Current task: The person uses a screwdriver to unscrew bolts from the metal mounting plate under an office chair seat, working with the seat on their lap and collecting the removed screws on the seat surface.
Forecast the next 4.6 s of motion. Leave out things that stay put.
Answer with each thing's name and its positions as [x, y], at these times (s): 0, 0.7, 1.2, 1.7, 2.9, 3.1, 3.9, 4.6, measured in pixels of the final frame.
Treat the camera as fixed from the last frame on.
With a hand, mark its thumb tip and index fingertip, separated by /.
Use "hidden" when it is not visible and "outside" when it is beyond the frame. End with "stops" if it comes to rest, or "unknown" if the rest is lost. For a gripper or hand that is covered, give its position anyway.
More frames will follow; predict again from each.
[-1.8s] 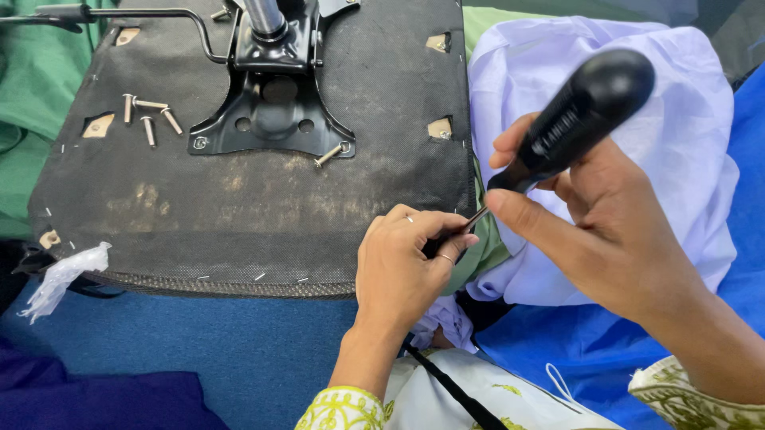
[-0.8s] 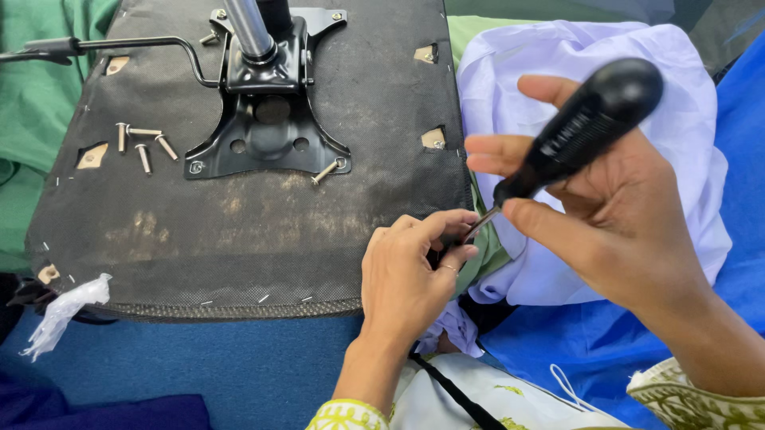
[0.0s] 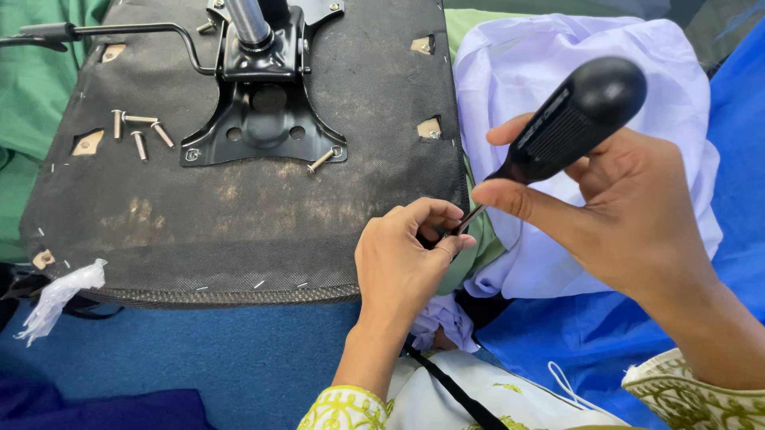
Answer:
black-handled screwdriver: [552, 139] [570, 154] [566, 147] [528, 123] [572, 127] [552, 132] [538, 125] [514, 102]
left hand: [472, 241]/[457, 218] [469, 237]/[461, 217] [466, 232]/[454, 219] [470, 245]/[466, 232] [466, 240]/[450, 234] [465, 238]/[443, 238] [476, 239]/[452, 232] [470, 237]/[455, 228]
right hand: [496, 201]/[503, 138] [502, 203]/[542, 99] [508, 198]/[503, 157] [511, 179]/[511, 106] [520, 170]/[551, 72] [500, 183]/[512, 95] [499, 184]/[528, 86] [498, 165]/[498, 88]

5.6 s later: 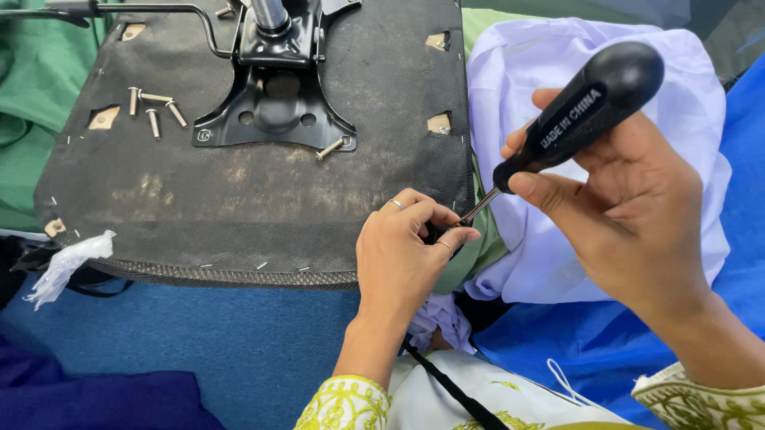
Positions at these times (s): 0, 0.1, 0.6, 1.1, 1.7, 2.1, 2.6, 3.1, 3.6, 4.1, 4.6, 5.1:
black-handled screwdriver: [559, 131] [560, 136] [563, 130] [573, 129] [549, 122] [516, 103] [515, 108] [532, 123] [549, 117] [542, 169] [567, 125] [560, 127]
left hand: [477, 235]/[456, 222] [478, 235]/[456, 224] [481, 234]/[456, 227] [477, 233]/[454, 226] [475, 233]/[458, 226] [460, 234]/[467, 211] [469, 236]/[461, 205] [482, 236]/[450, 225] [466, 238]/[464, 207] [485, 238]/[460, 225] [469, 237]/[467, 209] [480, 240]/[459, 228]
right hand: [516, 180]/[539, 90] [524, 188]/[547, 103] [514, 185]/[549, 115] [511, 178]/[524, 112] [488, 181]/[526, 123] [487, 172]/[490, 94] [504, 173]/[503, 115] [503, 178]/[490, 151] [505, 179]/[526, 92] [483, 220]/[547, 106] [508, 161]/[527, 99] [486, 175]/[519, 81]

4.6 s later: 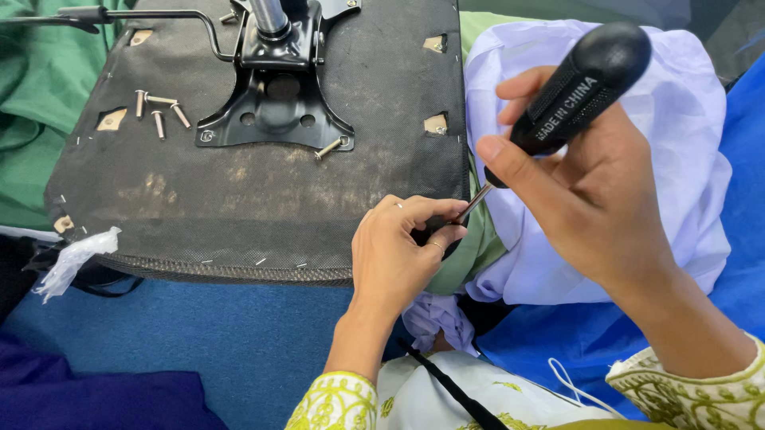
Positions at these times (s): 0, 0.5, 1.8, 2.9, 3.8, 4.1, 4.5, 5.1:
black-handled screwdriver: [550, 119] [541, 121] [543, 125] [564, 131] [525, 112] [534, 139] [520, 119] [534, 132]
silver bolt: [452, 222] [440, 228] hidden hidden [437, 216] [439, 214] [441, 218] [442, 222]
left hand: [462, 233]/[459, 206] [472, 236]/[452, 224] [454, 230]/[448, 221] [445, 224]/[457, 205] [440, 223]/[450, 201] [450, 222]/[442, 202] [442, 222]/[455, 201] [452, 222]/[453, 204]
right hand: [493, 155]/[511, 95] [471, 170]/[501, 77] [486, 166]/[522, 105] [520, 148]/[505, 149] [497, 166]/[529, 97] [463, 178]/[492, 126] [474, 164]/[495, 109] [478, 182]/[513, 107]

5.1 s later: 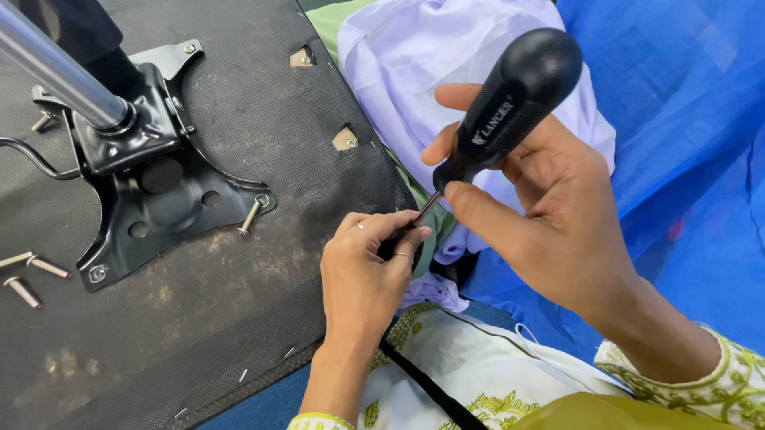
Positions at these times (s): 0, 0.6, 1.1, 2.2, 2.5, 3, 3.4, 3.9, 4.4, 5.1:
black-handled screwdriver: [488, 131] [470, 142] [482, 144] [490, 134] [469, 146] [483, 162] [491, 158] [495, 151] [481, 145] [477, 169]
left hand: [424, 232]/[415, 214] [437, 251]/[436, 221] [438, 240]/[414, 214] [453, 245]/[434, 229] [447, 247]/[423, 228] [441, 253]/[439, 232] [450, 250]/[433, 231] [444, 252]/[430, 223] [447, 253]/[426, 221] [451, 251]/[427, 228]
right hand: [454, 201]/[454, 112] [439, 197]/[420, 136] [435, 207]/[434, 133] [461, 209]/[442, 146] [476, 214]/[450, 132] [471, 232]/[444, 154] [469, 227]/[444, 162] [459, 217]/[454, 177] [482, 212]/[455, 141] [473, 228]/[449, 178]

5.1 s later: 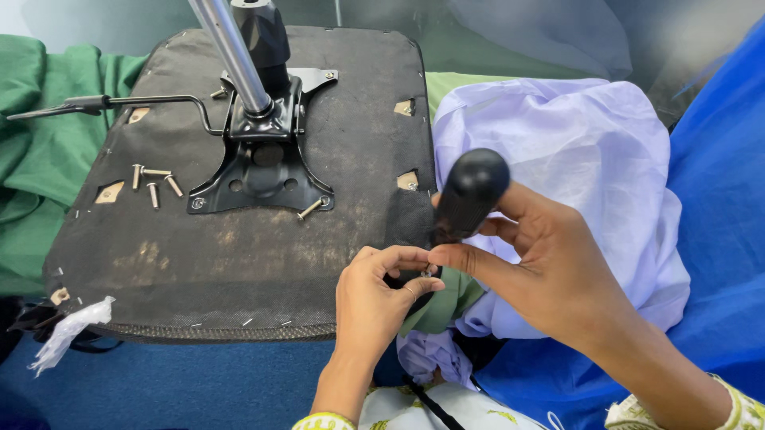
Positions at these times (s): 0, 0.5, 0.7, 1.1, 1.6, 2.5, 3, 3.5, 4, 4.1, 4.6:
black-handled screwdriver: [459, 210] [472, 200] [477, 190] [455, 205] [452, 211] [467, 168] [504, 98] [484, 105] [451, 103] [440, 97] [435, 84]
silver bolt: [427, 272] [422, 274] [423, 277] [427, 273] [426, 270] [401, 254] [376, 226] [354, 201] stops
left hand: [442, 284]/[430, 258] [441, 282]/[429, 259] [433, 288]/[439, 261] [440, 287]/[421, 259] [443, 286]/[417, 273] [418, 253]/[407, 229] [419, 206]/[408, 173] [416, 207]/[413, 191] [422, 183]/[411, 138] [425, 165]/[421, 145] [422, 164]/[423, 157]
right hand: [440, 256]/[434, 209] [439, 251]/[445, 188] [447, 243]/[453, 172] [439, 255]/[432, 191] [416, 256]/[421, 219] [452, 205]/[453, 181] [482, 119]/[498, 90] [462, 132]/[472, 99] [432, 135]/[445, 94] [423, 131]/[434, 91] [401, 104]/[417, 93]

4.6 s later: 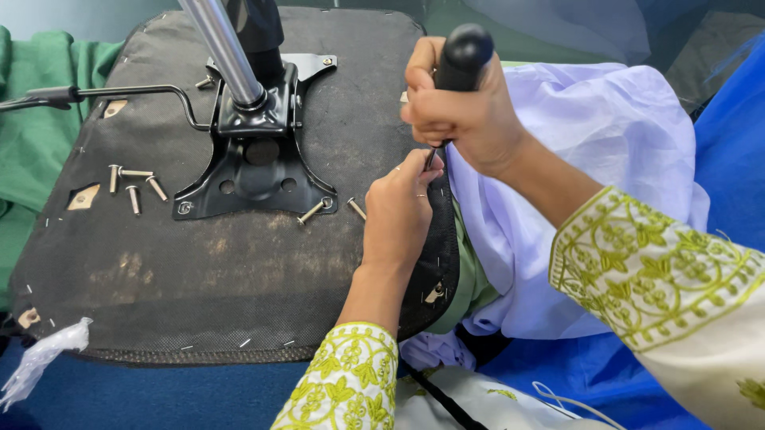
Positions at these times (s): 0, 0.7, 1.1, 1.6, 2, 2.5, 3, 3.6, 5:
black-handled screwdriver: [454, 86] [438, 72] [464, 89] [459, 92] [460, 73] [459, 85] [454, 98] [466, 60] [449, 61]
left hand: [432, 170]/[433, 162] [426, 174]/[432, 158] [430, 171]/[429, 152] [428, 167]/[430, 163] [424, 172]/[433, 163] [429, 166]/[435, 153] [418, 170]/[427, 149] [422, 173]/[430, 161] [428, 161]/[435, 145]
right hand: [414, 108]/[433, 96] [399, 93]/[420, 80] [428, 65]/[458, 84] [422, 57]/[453, 94] [412, 50]/[448, 73] [409, 68]/[442, 89] [409, 87]/[430, 96] [421, 107]/[451, 87] [427, 91]/[429, 54]

